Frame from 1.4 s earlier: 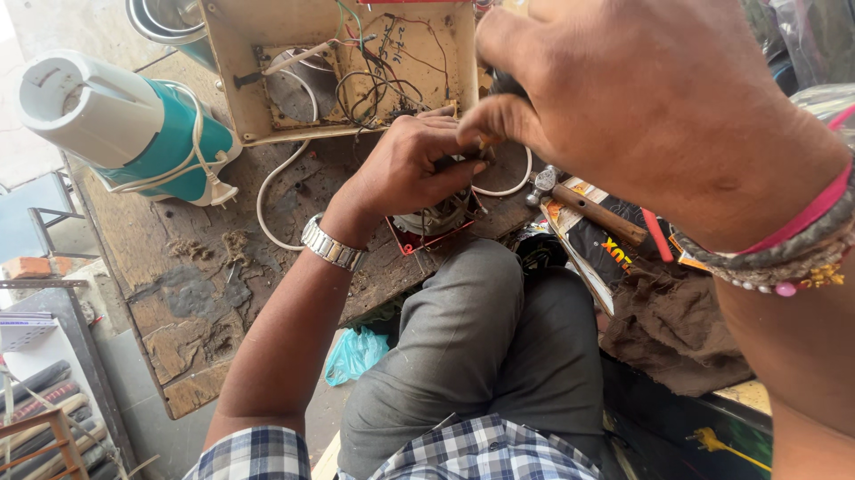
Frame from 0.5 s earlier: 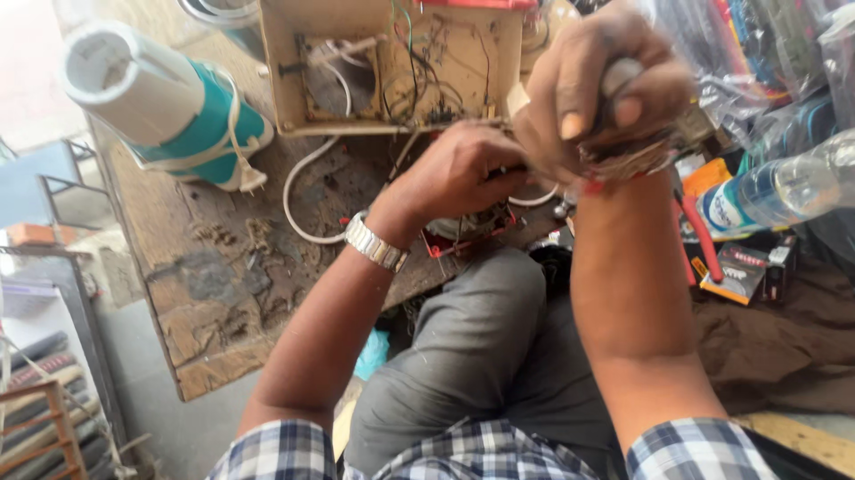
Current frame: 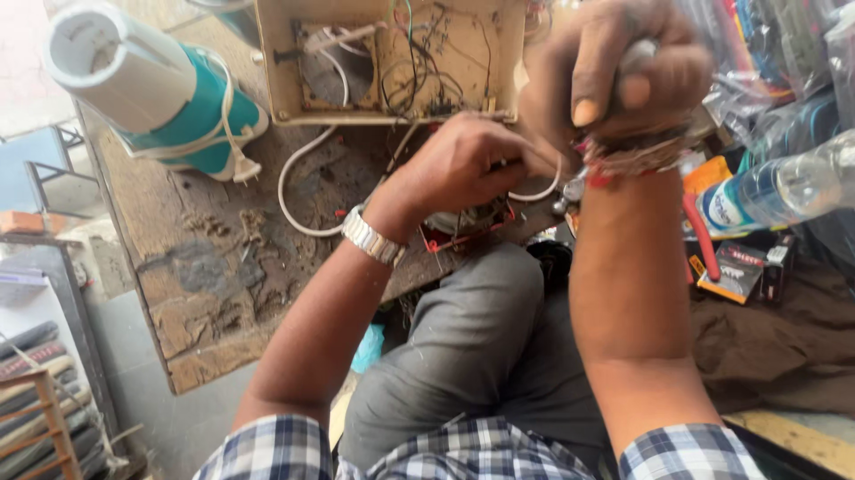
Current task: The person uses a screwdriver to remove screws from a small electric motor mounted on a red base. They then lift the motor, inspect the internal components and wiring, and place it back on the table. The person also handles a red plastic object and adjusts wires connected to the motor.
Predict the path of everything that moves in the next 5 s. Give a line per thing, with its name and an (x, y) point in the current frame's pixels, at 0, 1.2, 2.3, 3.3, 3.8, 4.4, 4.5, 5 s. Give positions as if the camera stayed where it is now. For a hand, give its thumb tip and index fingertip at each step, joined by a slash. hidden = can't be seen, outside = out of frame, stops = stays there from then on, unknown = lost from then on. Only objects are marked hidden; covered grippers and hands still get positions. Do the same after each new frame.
small electric motor: (465, 208) (468, 211) (470, 185) (471, 172) (445, 96) (480, 142) (486, 144) (492, 151)
black-handled screwdriver: (628, 73) (638, 112) (620, 175) stops
left hand: (530, 174)/(536, 164) (535, 186)/(519, 179) outside (471, 228)/(408, 144) (492, 152)/(355, 81) (464, 182)/(427, 109) (463, 183)/(429, 106) (467, 194)/(409, 96)
right hand: (647, 38)/(594, 83) (620, 50)/(608, 86) (660, 227)/(658, 222) (421, 327)/(414, 319) (467, 284)/(462, 276) (546, 196)/(525, 179) (554, 191)/(536, 179) (546, 206)/(547, 163)

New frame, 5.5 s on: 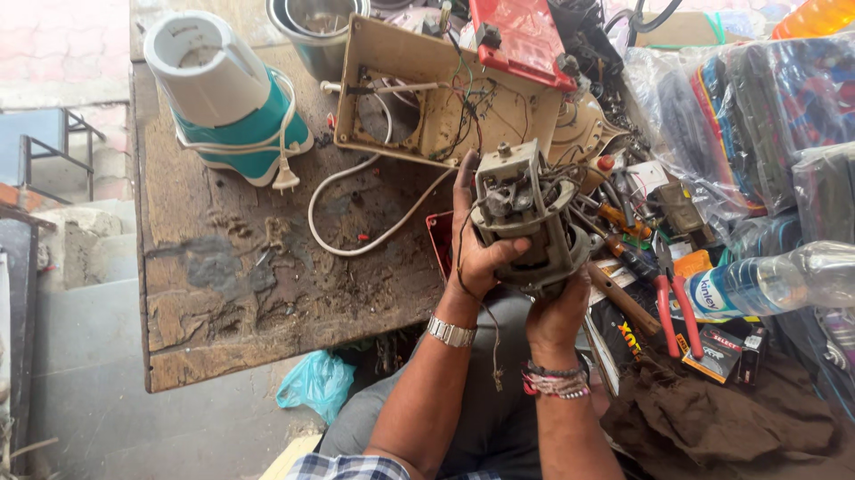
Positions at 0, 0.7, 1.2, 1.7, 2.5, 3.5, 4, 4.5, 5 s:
small electric motor: (526, 216) (526, 216) (521, 212) (517, 212) (522, 212) (521, 212) (524, 217) (515, 213) (482, 184)
left hand: (524, 244)/(471, 151) (522, 246)/(472, 153) (521, 242)/(473, 152) (516, 238)/(470, 150) (520, 238)/(475, 151) (519, 240)/(482, 154) (522, 241)/(481, 155) (524, 246)/(465, 152) (510, 225)/(426, 145)
right hand: (588, 264)/(570, 233) (589, 282)/(579, 240) (583, 281)/(579, 241) (571, 272)/(571, 237) (583, 283)/(584, 240) (571, 276)/(583, 241) (572, 271)/(579, 243) (586, 264)/(568, 238) (522, 260)/(551, 242)

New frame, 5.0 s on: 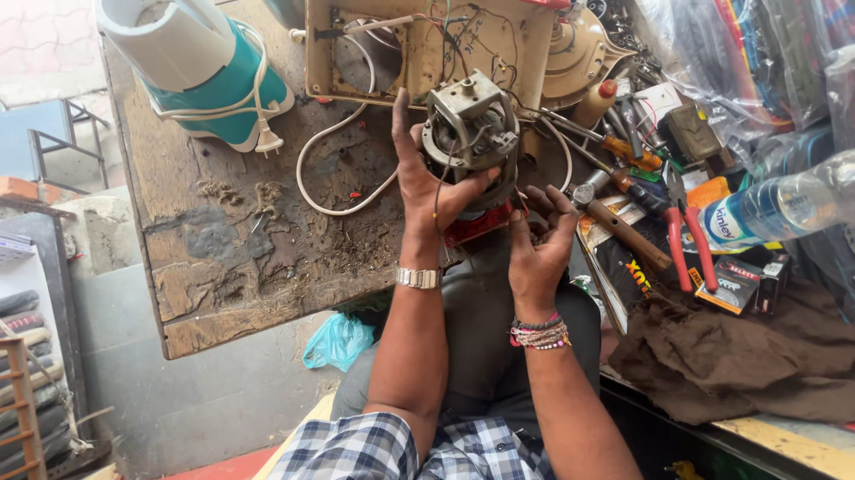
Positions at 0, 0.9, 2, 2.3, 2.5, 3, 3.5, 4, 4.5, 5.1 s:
small electric motor: (470, 131) (480, 176) (494, 174) stops
left hand: (498, 172)/(396, 91) (480, 223)/(425, 135) (493, 213)/(470, 128) (497, 210)/(469, 127) (496, 208)/(469, 128) (498, 208)/(469, 129) (495, 207)/(464, 130) (493, 208)/(464, 127) (504, 206)/(466, 131) (500, 209)/(479, 135)
right hand: (515, 210)/(547, 188) (521, 220)/(540, 201) (507, 221)/(512, 208) (522, 207)/(523, 200) (514, 203)/(515, 196) (515, 214)/(516, 197) (509, 211)/(512, 195) (499, 206)/(505, 192) (505, 202)/(503, 183) (514, 206)/(500, 193)

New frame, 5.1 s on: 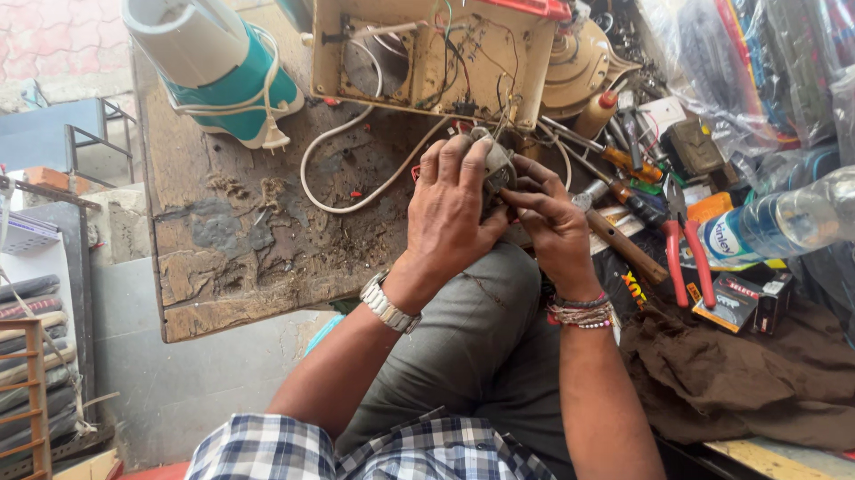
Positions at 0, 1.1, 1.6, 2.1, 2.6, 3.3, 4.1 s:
red plastic motor base: (418, 175) (483, 216) (480, 212) (490, 214) stops
left hand: (501, 211)/(481, 137) (440, 186)/(441, 190) (436, 176)/(441, 161) (444, 217)/(431, 199) (241, 217)/(235, 212) (402, 235)/(381, 208) (479, 247)/(425, 139)
right hand: (515, 209)/(501, 194) (549, 175)/(557, 153) (476, 268)/(472, 257) (469, 237)/(464, 227) (457, 248)/(453, 240) (460, 253)/(456, 247) (503, 255)/(503, 248)

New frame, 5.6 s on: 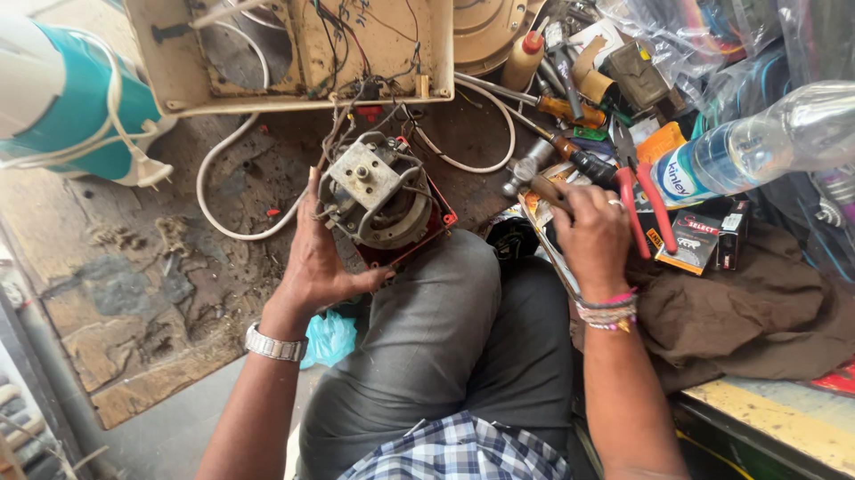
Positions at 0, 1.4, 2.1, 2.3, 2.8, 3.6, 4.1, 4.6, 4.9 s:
small electric motor: (375, 195) (365, 169) (536, 172) (569, 169) (501, 209) (391, 214) (372, 233) (374, 226) (368, 221)
red plastic motor base: (401, 240) (374, 280) (497, 282) (532, 274) (461, 288) (350, 299) (326, 284) stops
beige plastic mixer housing: (301, 47) (301, 47) (301, 47) (301, 47) (301, 47) (301, 47) (320, 90) (225, 51) (216, 72)
left hand: (387, 278)/(312, 171) (429, 196)/(284, 18) (518, 239)/(490, 76) (521, 238)/(529, 72) (473, 250)/(485, 111) (407, 244)/(360, 183) (310, 181)/(322, 180) (184, 109)/(183, 99) (209, 99)/(199, 94)
right hand: (555, 211)/(561, 189) (491, 72)/outside (602, 157)/(616, 85) (625, 168)/(646, 89) (563, 205)/(549, 126) (417, 220)/(464, 117) (399, 204)/(422, 134) (406, 201)/(430, 131) (407, 198)/(429, 127)

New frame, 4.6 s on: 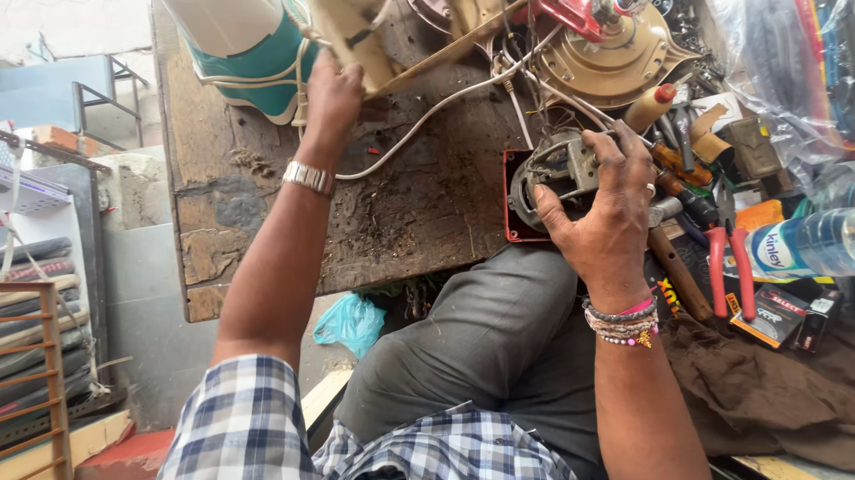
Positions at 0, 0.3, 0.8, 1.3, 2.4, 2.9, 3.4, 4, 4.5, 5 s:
small electric motor: (561, 179) (559, 175) (551, 166) (546, 166) (535, 157) (534, 161) (536, 171) stops
beige plastic mixer housing: (407, 29) (415, 39) (410, 68) (405, 93) stops
left hand: (356, 65)/(354, 57) (401, 58)/(388, 53) unknown
right hand: (537, 189)/(591, 133) (539, 187)/(592, 129) (528, 181)/(576, 116) (515, 185)/(568, 119) (520, 192)/(556, 156) (521, 200)/(556, 153) (525, 206)/(552, 160) (539, 213)/(549, 171) stops

